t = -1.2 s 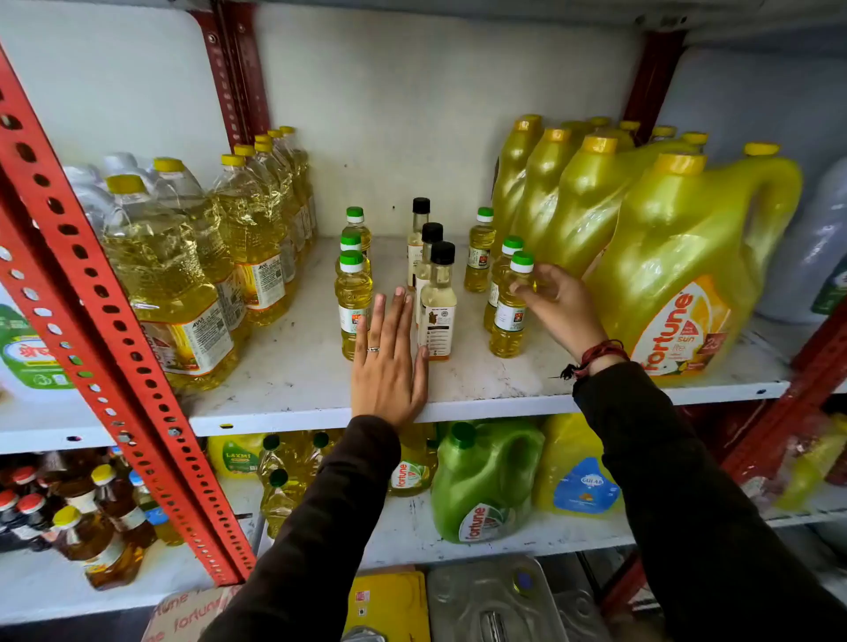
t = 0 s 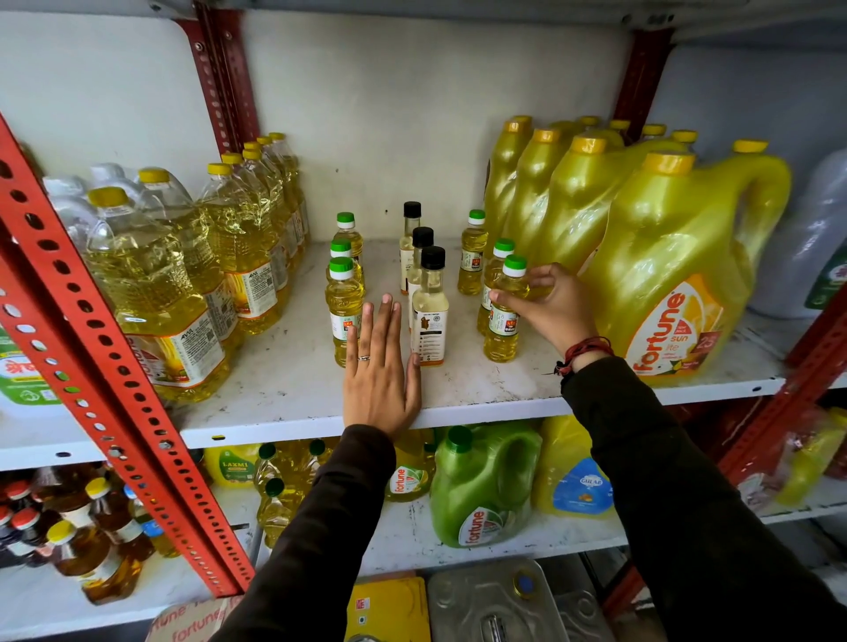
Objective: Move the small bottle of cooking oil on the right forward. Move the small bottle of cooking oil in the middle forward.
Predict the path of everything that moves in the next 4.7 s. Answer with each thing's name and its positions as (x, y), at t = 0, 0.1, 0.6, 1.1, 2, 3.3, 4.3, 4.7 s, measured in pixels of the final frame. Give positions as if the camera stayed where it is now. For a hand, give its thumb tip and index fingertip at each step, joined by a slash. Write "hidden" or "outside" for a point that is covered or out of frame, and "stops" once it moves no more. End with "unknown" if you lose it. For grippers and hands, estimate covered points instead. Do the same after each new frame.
small oil bottle with green cap: (504, 311) (505, 310) (526, 333) (539, 341) stops
small oil bottle with black cap: (429, 310) (429, 310) (429, 310) (429, 310) (426, 312) (428, 325) (437, 354) (395, 344)
left hand: (412, 348)/(386, 301) (411, 348)/(386, 301) (411, 348)/(384, 301) (411, 348)/(384, 301) (323, 357)/(299, 308) (312, 363)/(287, 313) stops
right hand: (491, 293)/(523, 277) (493, 296)/(518, 282) (516, 320)/(535, 304) (530, 330)/(549, 311) (424, 298)/(441, 279) (422, 300)/(443, 296) (428, 323)/(458, 314) (367, 280)/(400, 234)

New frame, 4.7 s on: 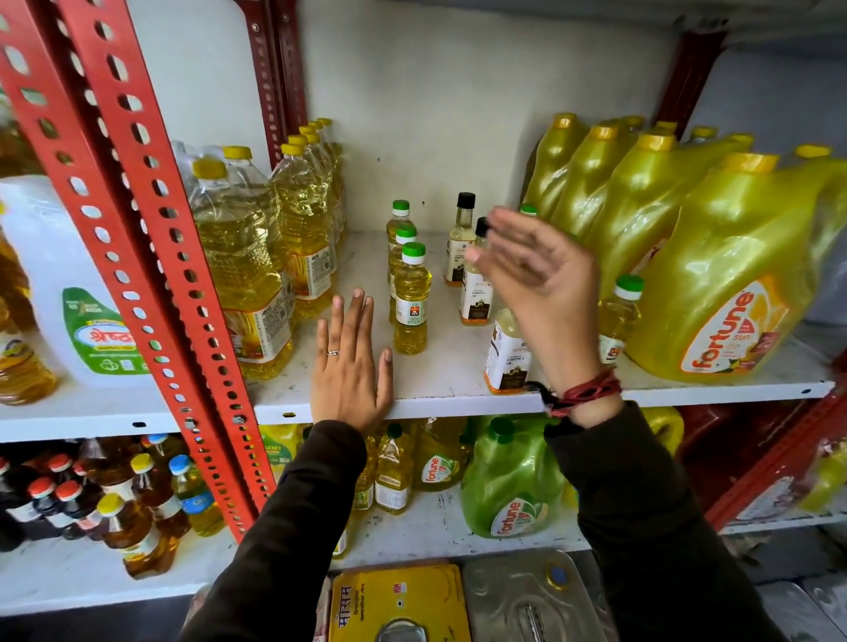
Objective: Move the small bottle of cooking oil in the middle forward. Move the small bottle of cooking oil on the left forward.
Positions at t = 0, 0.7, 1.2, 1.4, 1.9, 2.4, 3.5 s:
small oil bottle with green cap: (410, 300) (406, 298) (405, 299) (404, 301) (402, 301) (403, 304) (408, 335)
right hand: (470, 259)/(498, 216) (380, 288)/(402, 273) (394, 286)/(408, 267) (388, 287)/(416, 268) (386, 285)/(415, 268) (388, 293)/(409, 271) (390, 324)/(417, 297)

